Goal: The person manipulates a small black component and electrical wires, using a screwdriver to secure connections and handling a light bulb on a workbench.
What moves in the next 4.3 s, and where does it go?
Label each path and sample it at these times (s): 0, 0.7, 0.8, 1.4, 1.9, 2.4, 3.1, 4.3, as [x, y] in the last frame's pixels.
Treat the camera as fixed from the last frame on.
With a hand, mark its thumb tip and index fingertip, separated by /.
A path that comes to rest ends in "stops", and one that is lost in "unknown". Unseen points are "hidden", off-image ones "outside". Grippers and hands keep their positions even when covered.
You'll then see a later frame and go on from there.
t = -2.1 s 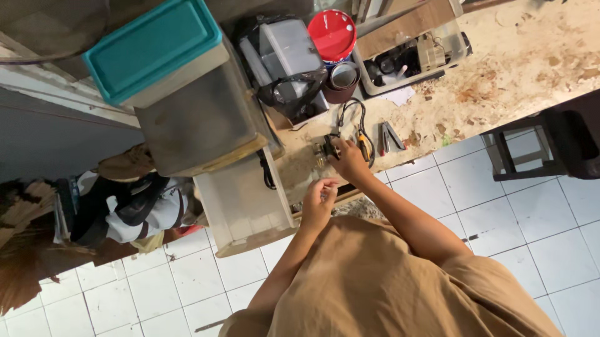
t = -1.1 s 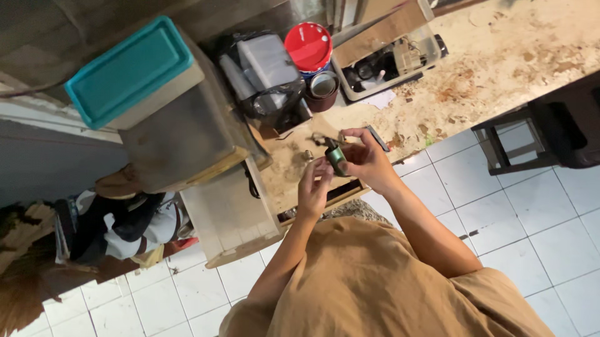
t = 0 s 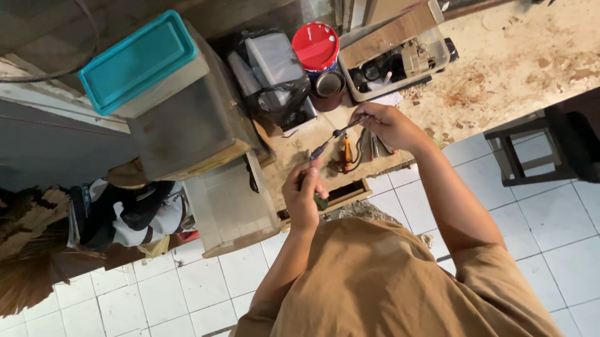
small green and black device with black cord: [318, 183] [328, 174] [337, 174] [352, 167] [380, 144] [417, 111] [435, 106] [417, 117]
left hand: [313, 171]/[319, 163] [326, 168]/[331, 165] [336, 171]/[342, 169] [351, 161]/[362, 161] [371, 140]/[379, 149] [415, 101]/[424, 111] [413, 83]/[421, 67] [406, 88]/[411, 84]
right hand: [364, 124]/[353, 118] [350, 103]/[342, 95] [355, 104]/[346, 97] [365, 123]/[357, 116] [398, 115]/[387, 109] [435, 60]/[425, 61] [443, 74]/[438, 67] [434, 82]/[432, 72]

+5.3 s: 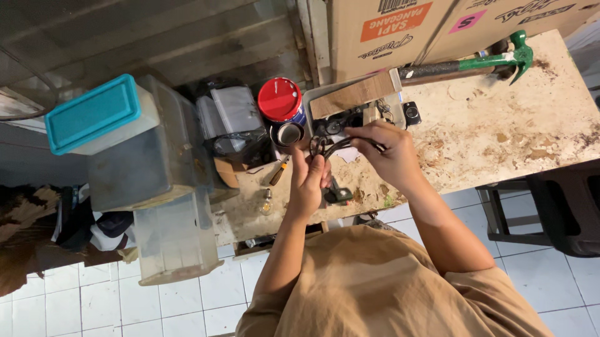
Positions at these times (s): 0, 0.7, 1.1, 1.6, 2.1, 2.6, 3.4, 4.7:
small green and black device with black cord: [333, 185] [339, 184] [335, 180] [321, 190] [359, 196] [358, 188] [312, 181] [340, 118]
short black strap: hidden hidden hidden hidden hidden hidden [336, 115] [355, 110]
left hand: [321, 155]/[320, 142] [331, 153]/[342, 155] [332, 162]/[340, 152] [325, 192]/[329, 201] [364, 202]/[366, 209] [365, 191]/[361, 208] [320, 177]/[319, 195] [351, 118]/[345, 121]
right hand: [352, 144]/[349, 132] [348, 143]/[341, 129] [340, 160]/[338, 152] [330, 179]/[313, 177] [361, 184]/[359, 186] [401, 148]/[396, 142] [346, 112]/[343, 105] [353, 110]/[357, 106]

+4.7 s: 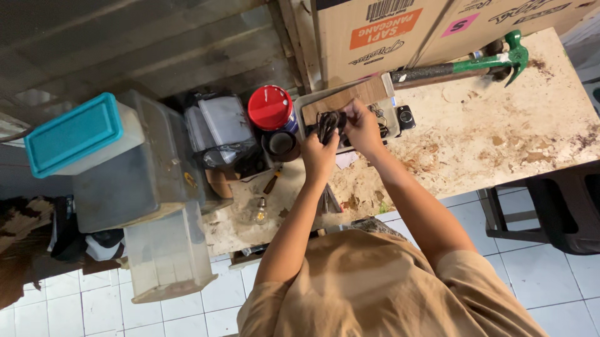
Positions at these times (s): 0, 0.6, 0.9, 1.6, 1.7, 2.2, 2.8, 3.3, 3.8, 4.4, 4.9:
small green and black device with black cord: [326, 129] [315, 157] [311, 179] [299, 180] [290, 180] [318, 191] [324, 185] [327, 181] stops
short black strap: [343, 119] [345, 130] [335, 159] [330, 182] [327, 184] [338, 177] [350, 178] [347, 160] [320, 153] [335, 182] [327, 182]
left hand: [336, 129]/[332, 131] [333, 150]/[328, 160] [333, 172]/[336, 171] [316, 180]/[321, 184] [310, 178]/[317, 184] [330, 192]/[327, 202] [339, 190]/[335, 185] [337, 183]/[331, 192] [343, 192]/[341, 189] [338, 195]/[336, 178] [317, 185]/[335, 185]
right hand: [341, 119]/[345, 115] [352, 125]/[350, 112] [338, 172]/[345, 162] [353, 192]/[344, 198] [354, 190]/[348, 196] [358, 179]/[360, 178] [344, 184]/[342, 179] [357, 166]/[354, 167] [329, 165]/[329, 158] [338, 192]/[338, 189] [334, 193]/[345, 187]

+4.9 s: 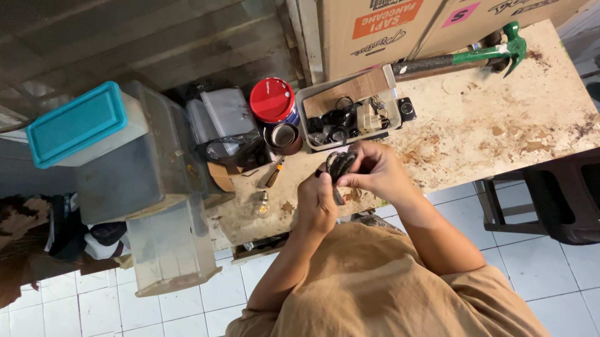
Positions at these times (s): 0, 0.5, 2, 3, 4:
small green and black device with black cord: [337, 171] [339, 184] [337, 173] [334, 170] [337, 176]
short black strap: [334, 170] [345, 173] [338, 167] [345, 162] [337, 175]
left hand: [324, 173]/[341, 174] [327, 175]/[346, 183] [328, 174]/[337, 163] [333, 174]/[328, 163] [331, 176]/[324, 159]
right hand: [340, 181]/[351, 175] [341, 183]/[329, 166] [341, 169]/[344, 167] [336, 170]/[342, 162] [343, 184]/[342, 179]

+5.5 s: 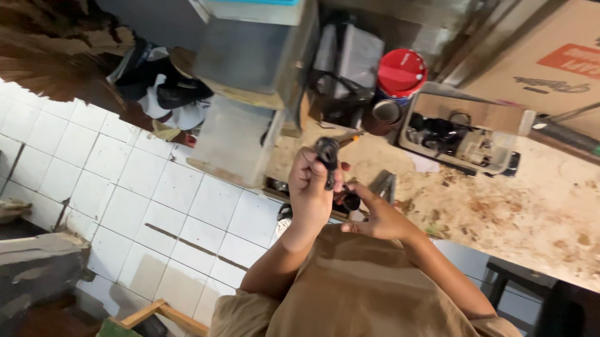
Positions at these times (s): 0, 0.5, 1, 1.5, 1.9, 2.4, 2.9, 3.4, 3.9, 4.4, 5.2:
small green and black device with black cord: [337, 176] [271, 158] [249, 142] [251, 126] [259, 124] [254, 123] [263, 122] [267, 120] stops
short black strap: [329, 163] [223, 128] [245, 126] hidden hidden hidden hidden hidden hidden hidden hidden
metal stapler with red tips: [384, 186] [384, 186] [384, 186] [384, 186] [384, 186] [384, 186] [384, 186] [384, 186] [384, 186] [384, 186] [406, 195]
left hand: [318, 165]/[326, 165] [222, 133]/[218, 132] [248, 132]/[241, 114] [258, 133]/[256, 110] [257, 130]/[258, 110] [236, 146]/[255, 129] [255, 120]/[269, 112] [263, 137]/[274, 114] [257, 138]/[263, 116] [358, 205]/[366, 194] [392, 205]/[391, 199]
right hand: [345, 228]/[345, 186] [292, 175]/[288, 152] [244, 147]/[244, 131] [246, 135]/[246, 120] [259, 122]/[271, 108] [257, 150]/[259, 133] [255, 167]/[273, 141] [254, 170]/[270, 144] [269, 180]/[275, 158] [359, 208]/[366, 197] [408, 206]/[413, 204]

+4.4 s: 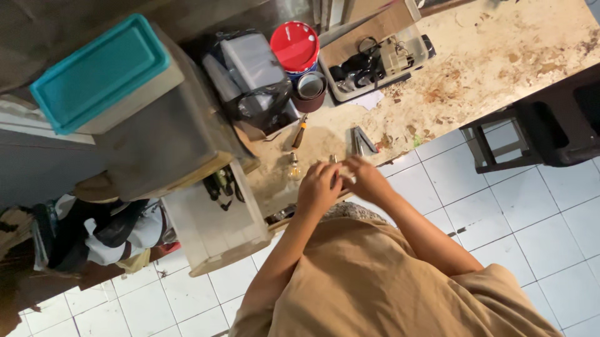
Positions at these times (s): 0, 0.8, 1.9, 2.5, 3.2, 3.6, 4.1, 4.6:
metal stapler with red tips: [362, 141] [361, 141] [217, 228] [220, 228] [222, 229] [204, 231] [217, 235] [217, 235]
left hand: [341, 178]/[339, 165] [360, 156]/[356, 153] [192, 222]/[179, 209] [193, 234]/[168, 210] [189, 233]/[163, 199] [197, 232]/[166, 207] [279, 241]/[274, 225] [307, 186]/[293, 161]
right hand: [342, 180]/[339, 167] [371, 147]/[372, 143] [210, 216]/[207, 208] [217, 219]/[216, 214] [213, 225]/[210, 218] [202, 238]/[195, 231] [281, 189]/[274, 185] [317, 164]/[313, 153]

